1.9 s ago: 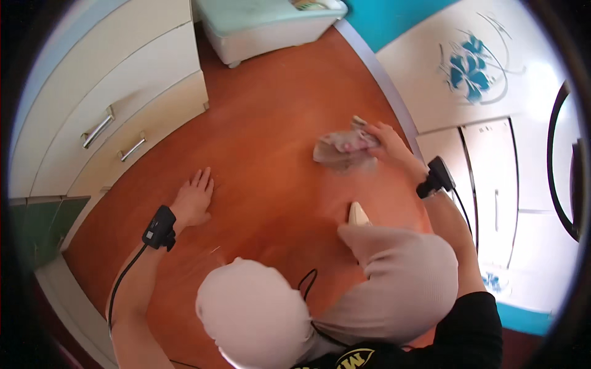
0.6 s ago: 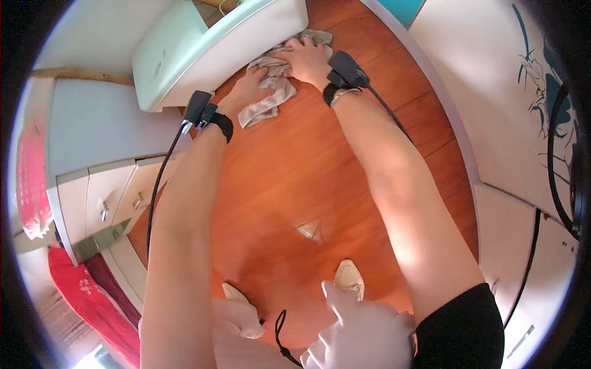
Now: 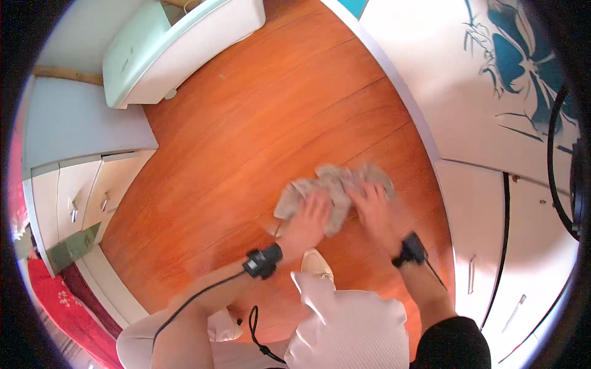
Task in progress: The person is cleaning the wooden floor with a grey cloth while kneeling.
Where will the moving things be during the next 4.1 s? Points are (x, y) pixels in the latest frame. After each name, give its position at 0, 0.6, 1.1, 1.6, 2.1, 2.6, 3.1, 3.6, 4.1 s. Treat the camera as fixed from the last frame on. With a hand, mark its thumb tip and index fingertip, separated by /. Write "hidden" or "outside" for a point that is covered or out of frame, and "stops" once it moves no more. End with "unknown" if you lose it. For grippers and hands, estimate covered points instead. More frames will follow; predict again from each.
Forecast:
grey cleaning cloth: (334, 192) (385, 185) (310, 112) (278, 37) (355, 105) (411, 261) (393, 153) (399, 171) (374, 102)
left hand: (318, 223)/(326, 204) (375, 216)/(384, 198) (300, 139)/(297, 118) (283, 75)/(284, 47) (352, 155)/(366, 132) (391, 278)/(401, 276) (372, 167)/(378, 147) (390, 199)/(397, 183) (348, 121)/(355, 108)
right hand: (360, 201)/(346, 187) (404, 209)/(406, 191) (326, 121)/(326, 114) (287, 23)/(285, 19) (382, 105)/(382, 94) (423, 270)/(432, 260) (404, 133)/(405, 120) (420, 183)/(421, 170) (387, 99)/(386, 88)

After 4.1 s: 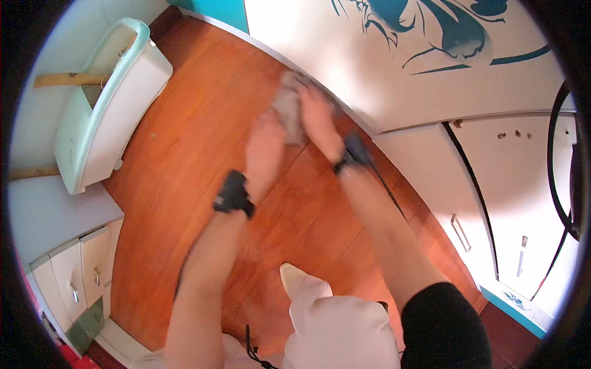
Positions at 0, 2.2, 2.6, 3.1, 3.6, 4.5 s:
grey cleaning cloth: (292, 106) (282, 123) (347, 160) (279, 116) (372, 167) (354, 154)
left hand: (273, 134)/(276, 119) (282, 169)/(280, 141) (316, 204)/(319, 174) (261, 181)/(253, 154) (242, 172)/(222, 143) (224, 194)/(201, 148)
right hand: (303, 97)/(299, 87) (290, 99)/(286, 85) (383, 185)/(388, 170) (291, 89)/(285, 79) (395, 193)/(402, 180) (383, 179)/(390, 167)

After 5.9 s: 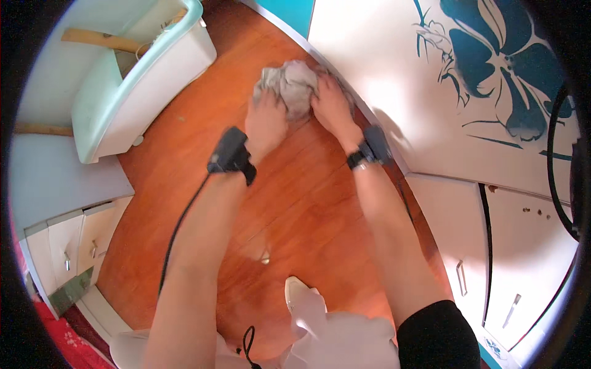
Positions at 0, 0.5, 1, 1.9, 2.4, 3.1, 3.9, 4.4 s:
grey cleaning cloth: (296, 89) (350, 184) (315, 120) (246, 65) (281, 196) (289, 165) (329, 186) (318, 159)
left hand: (287, 123)/(280, 103) (325, 209)/(323, 183) (316, 176)/(305, 148) (240, 103)/(224, 85) (282, 249)/(265, 226) (284, 205)/(276, 194) (320, 231)/(318, 216) (302, 189)/(298, 174)
right hand: (314, 96)/(320, 80) (364, 189)/(370, 167) (340, 131)/(343, 107) (253, 53)/(261, 36) (297, 215)/(295, 190) (306, 177)/(302, 152) (344, 195)/(339, 174) (333, 160)/(326, 138)

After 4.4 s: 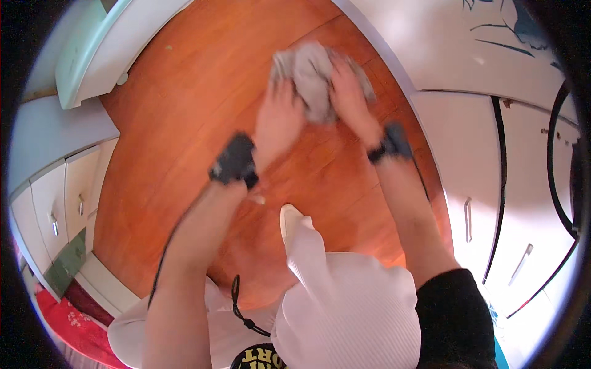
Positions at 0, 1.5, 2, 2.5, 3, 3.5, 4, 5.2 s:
grey cleaning cloth: (315, 77) (344, 124) (369, 104) (360, 139) (205, 78) (346, 191) (254, 137) (216, 105)
left hand: (298, 108)/(294, 93) (332, 172)/(334, 147) (362, 153)/(367, 132) (347, 181)/(352, 160) (211, 121)/(205, 116) (345, 218)/(346, 212) (219, 162)/(217, 152) (220, 145)/(216, 125)
right hand: (331, 79)/(323, 56) (357, 126)/(351, 103) (382, 109)/(382, 90) (369, 140)/(369, 118) (216, 77)/(204, 67) (374, 190)/(364, 179) (284, 96)/(284, 80) (238, 119)/(220, 104)

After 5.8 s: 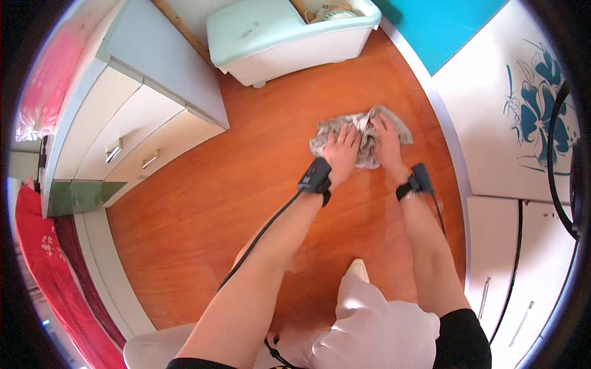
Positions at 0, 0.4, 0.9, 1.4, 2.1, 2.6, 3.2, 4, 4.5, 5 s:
grey cleaning cloth: (363, 136) (281, 102) (254, 215) (310, 152) (310, 143) (367, 191) (261, 280) (207, 230) (262, 271) (268, 299)
left hand: (350, 152)/(357, 134) (264, 129)/(268, 108) (255, 251)/(251, 230) (299, 189)/(306, 167) (301, 163)/(304, 139) (355, 215)/(369, 202) (241, 283)/(247, 279) (213, 253)/(213, 244) (254, 285)/(254, 282) (259, 319)/(260, 316)
right hand: (379, 138)/(372, 120) (290, 96)/(284, 86) (262, 219)/(252, 210) (318, 176)/(317, 149) (321, 149)/(316, 128) (377, 220)/(391, 200) (265, 278)/(265, 266) (221, 234)/(211, 223) (277, 279)/(268, 269) (285, 309)/(282, 304)

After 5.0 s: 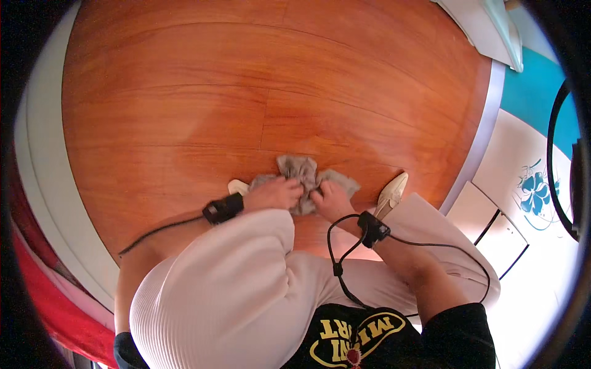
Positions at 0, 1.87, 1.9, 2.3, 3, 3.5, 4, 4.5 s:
grey cleaning cloth: (301, 183) (371, 68) (378, 60) (378, 144) (376, 114) (316, 146) (248, 124) (216, 81)
left hand: (288, 207)/(290, 203) (349, 84)/(364, 80) (354, 65)/(374, 59) (354, 159)/(367, 159) (348, 124)/(360, 123) (293, 155)/(301, 149) (224, 144)/(229, 134) (198, 89)/(204, 75)
right hand: (314, 199)/(315, 192) (390, 93)/(388, 77) (403, 76)/(399, 54) (388, 172)/(396, 155) (387, 117)/(386, 101) (326, 153)/(323, 135) (264, 136)/(249, 126) (239, 87)/(225, 59)

